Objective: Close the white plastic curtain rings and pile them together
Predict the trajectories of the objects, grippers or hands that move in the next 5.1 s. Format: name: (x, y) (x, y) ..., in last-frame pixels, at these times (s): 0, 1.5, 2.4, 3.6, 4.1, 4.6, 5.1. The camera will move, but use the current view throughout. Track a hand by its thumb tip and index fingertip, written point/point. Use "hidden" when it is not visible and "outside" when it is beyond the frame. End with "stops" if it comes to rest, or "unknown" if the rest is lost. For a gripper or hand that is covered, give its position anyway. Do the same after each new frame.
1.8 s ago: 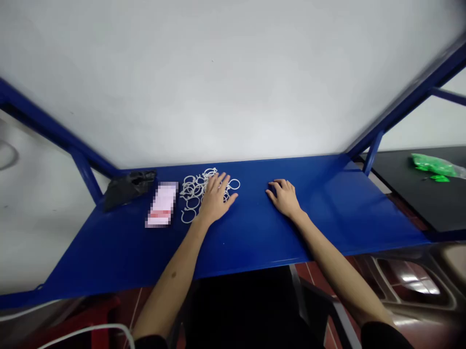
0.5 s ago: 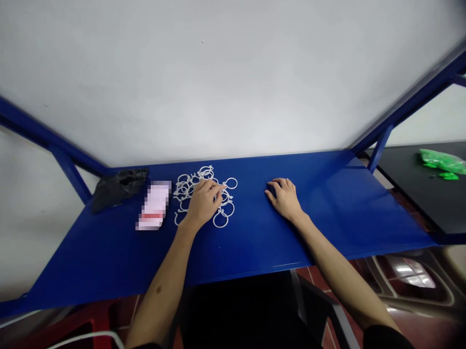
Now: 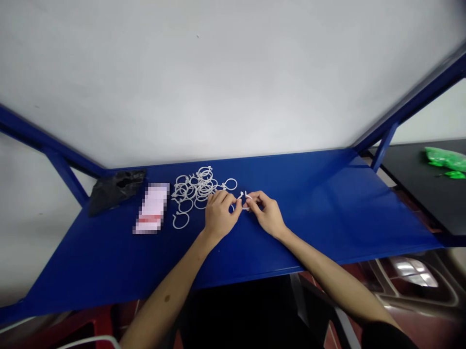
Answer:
white plastic curtain ring: (243, 202) (272, 193) stops
white plastic curtain ring: hidden (244, 203) (251, 202) (273, 189) stops
white plastic curtain ring: hidden hidden hidden (241, 203) (248, 206) (266, 186) (274, 183)
white plastic curtain ring: (231, 184) (231, 184) (231, 184) (231, 184) (231, 184) (231, 184) (244, 209)
left hand: (238, 198)/(236, 204) (242, 206)/(243, 191) (244, 199)/(245, 197) (235, 197)/(235, 201) (244, 202)/(248, 199) (239, 196)/(238, 186) (246, 203)/(246, 204)
right hand: (246, 201)/(245, 199) (248, 205)/(245, 198) (254, 197)/(254, 197) (271, 186)/(273, 183) (251, 206)/(246, 203) (268, 183)/(265, 181) (273, 186)/(272, 182)

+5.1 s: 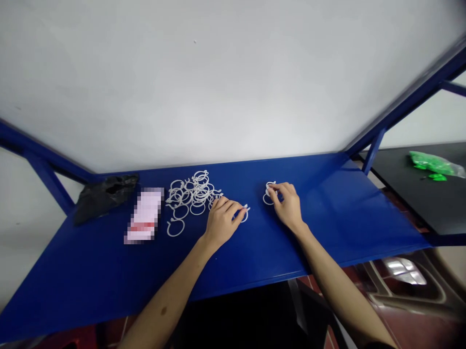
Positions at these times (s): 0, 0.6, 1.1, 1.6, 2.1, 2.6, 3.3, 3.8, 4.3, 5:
white plastic curtain ring: (242, 214) (244, 208) (244, 210) (275, 183) (276, 184) (276, 184) (276, 184) (276, 184) (276, 184) hidden
white plastic curtain ring: hidden hidden hidden hidden (241, 201) (243, 201) (246, 205) (249, 208) (247, 209) (272, 186)
white plastic curtain ring: hidden hidden hidden hidden (236, 202) (239, 202) (236, 218) (238, 207) stops
left hand: (244, 208)/(244, 210) (241, 204)/(240, 204) (242, 207)/(244, 210) (226, 205)/(228, 200) (235, 207)/(241, 197) (241, 208)/(243, 200) (237, 203)/(238, 201) (238, 209)/(241, 198) (240, 206)/(241, 203) (239, 213)/(236, 206)
right hand: (270, 190)/(269, 187) (249, 208)/(247, 204) (250, 214)/(246, 214) (278, 177)/(278, 178) (253, 202)/(252, 196) (245, 204)/(247, 204) (248, 205)/(246, 202) (251, 203)/(248, 204) (250, 204)/(246, 202) (273, 184)/(269, 186)

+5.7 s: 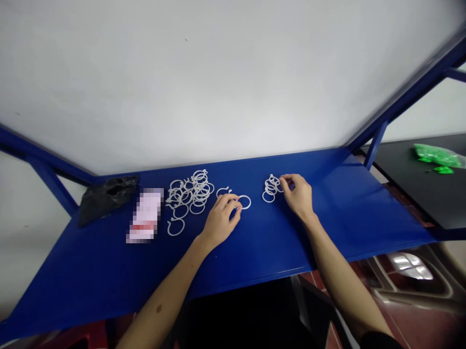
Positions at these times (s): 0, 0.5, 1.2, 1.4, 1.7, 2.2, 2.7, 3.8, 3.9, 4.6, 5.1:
white plastic curtain ring: (244, 203) (244, 202) (262, 191) (280, 188) (280, 195) stops
white plastic curtain ring: (223, 194) (223, 194) (223, 194) (224, 194) (227, 195) (236, 201) (243, 204) (283, 188) stops
left hand: (238, 208)/(242, 209) (238, 202)/(238, 197) (233, 202)/(235, 195) (228, 200)/(229, 199) (228, 201)/(230, 203) (230, 197)/(233, 194) (238, 204)/(243, 199) (211, 195)/(211, 192) (211, 194)/(211, 193) (236, 204)/(238, 206) (238, 203)/(237, 195)
right hand: (280, 180)/(280, 179) (250, 203)/(248, 195) (263, 189)/(260, 192) (281, 182)/(279, 182) (280, 188)/(278, 188) (267, 192)/(265, 188) (248, 204)/(247, 203) (279, 183)/(279, 184) (280, 182)/(279, 184) (270, 188)/(269, 188) (248, 203)/(247, 201)

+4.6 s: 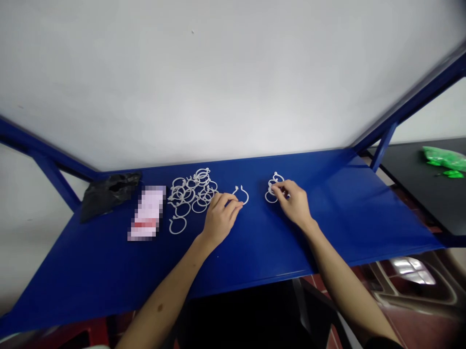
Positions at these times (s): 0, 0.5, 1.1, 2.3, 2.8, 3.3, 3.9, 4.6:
white plastic curtain ring: (241, 197) (245, 205) (246, 205) hidden (289, 182) hidden hidden hidden
white plastic curtain ring: hidden hidden hidden (226, 191) (250, 195) (257, 193) (243, 212) (290, 183)
white plastic curtain ring: hidden hidden hidden (225, 195) (244, 202) (236, 207) stops
left hand: (240, 203)/(242, 206) (242, 203)/(241, 195) (244, 205)/(247, 195) (228, 197)/(229, 191) (244, 209)/(248, 201) (244, 209)/(246, 206) (239, 204)/(244, 205) (232, 200)/(233, 198)
right hand: (274, 188)/(273, 188) (251, 203)/(250, 201) (252, 205)/(249, 208) (271, 189)/(268, 185) (255, 195)/(255, 201) (264, 188)/(261, 189) (249, 211)/(248, 216) (286, 178)/(286, 179)

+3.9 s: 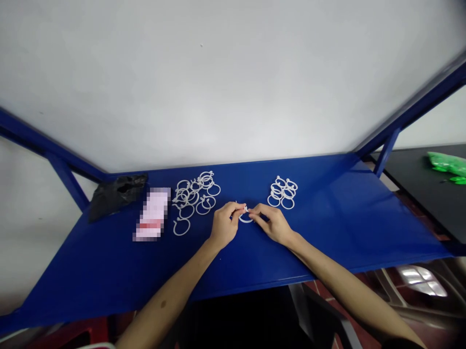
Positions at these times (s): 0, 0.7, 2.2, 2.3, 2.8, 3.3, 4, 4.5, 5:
white plastic curtain ring: (246, 215) (293, 187) (291, 187) hidden hidden hidden hidden hidden hidden
white plastic curtain ring: (238, 210) (238, 211) (247, 210) (252, 207) (276, 193) (278, 191) hidden hidden hidden
white plastic curtain ring: (214, 190) (214, 190) (214, 190) (214, 190) (222, 193) (249, 203) (247, 210) (248, 213) (267, 192)
white plastic curtain ring: (209, 202) (209, 202) (209, 202) (209, 202) (209, 202) (209, 202) (209, 202) (209, 202) (222, 203)
left hand: (242, 207)/(247, 208) (235, 203)/(236, 201) (247, 210)/(247, 207) (239, 203)/(241, 199) (224, 197)/(224, 198) (250, 211)/(252, 209) (243, 208)/(248, 201) (243, 211)/(250, 205) (235, 202)/(230, 189)
right hand: (251, 214)/(251, 219) (288, 182)/(289, 183) (254, 212)/(246, 210) (256, 205)/(249, 203) (279, 190)/(276, 183) (256, 205)/(253, 202) (254, 213)/(250, 213) (254, 216)/(249, 216) (269, 188)/(267, 190)

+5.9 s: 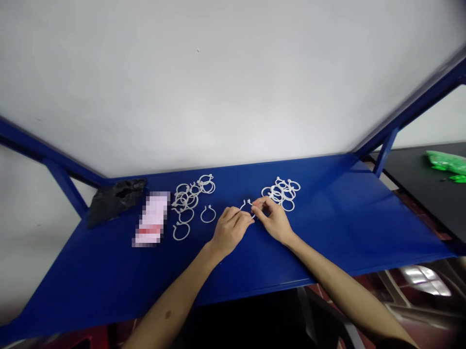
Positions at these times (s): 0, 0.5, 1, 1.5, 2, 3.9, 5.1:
white plastic curtain ring: (246, 209) (246, 215) (272, 185) (273, 186) (270, 188) hidden hidden
white plastic curtain ring: (209, 187) (209, 187) (214, 191) (219, 195) (245, 205) (270, 179) (270, 179)
white plastic curtain ring: hidden hidden hidden hidden (206, 188) (230, 199) (247, 207)
white plastic curtain ring: hidden hidden hidden (205, 181) (205, 181) (224, 199) (228, 198)
left hand: (252, 219)/(251, 224) (242, 210)/(246, 210) (220, 197)/(218, 187) (221, 198)/(223, 199) (240, 209)/(244, 211) (230, 202)/(231, 204) (235, 204)/(231, 200)
right hand: (252, 207)/(252, 206) (250, 214)/(248, 217) (275, 181)/(273, 183) (280, 180)/(280, 181) (250, 205)/(249, 199) (264, 187)/(263, 187) (252, 203)/(252, 203)

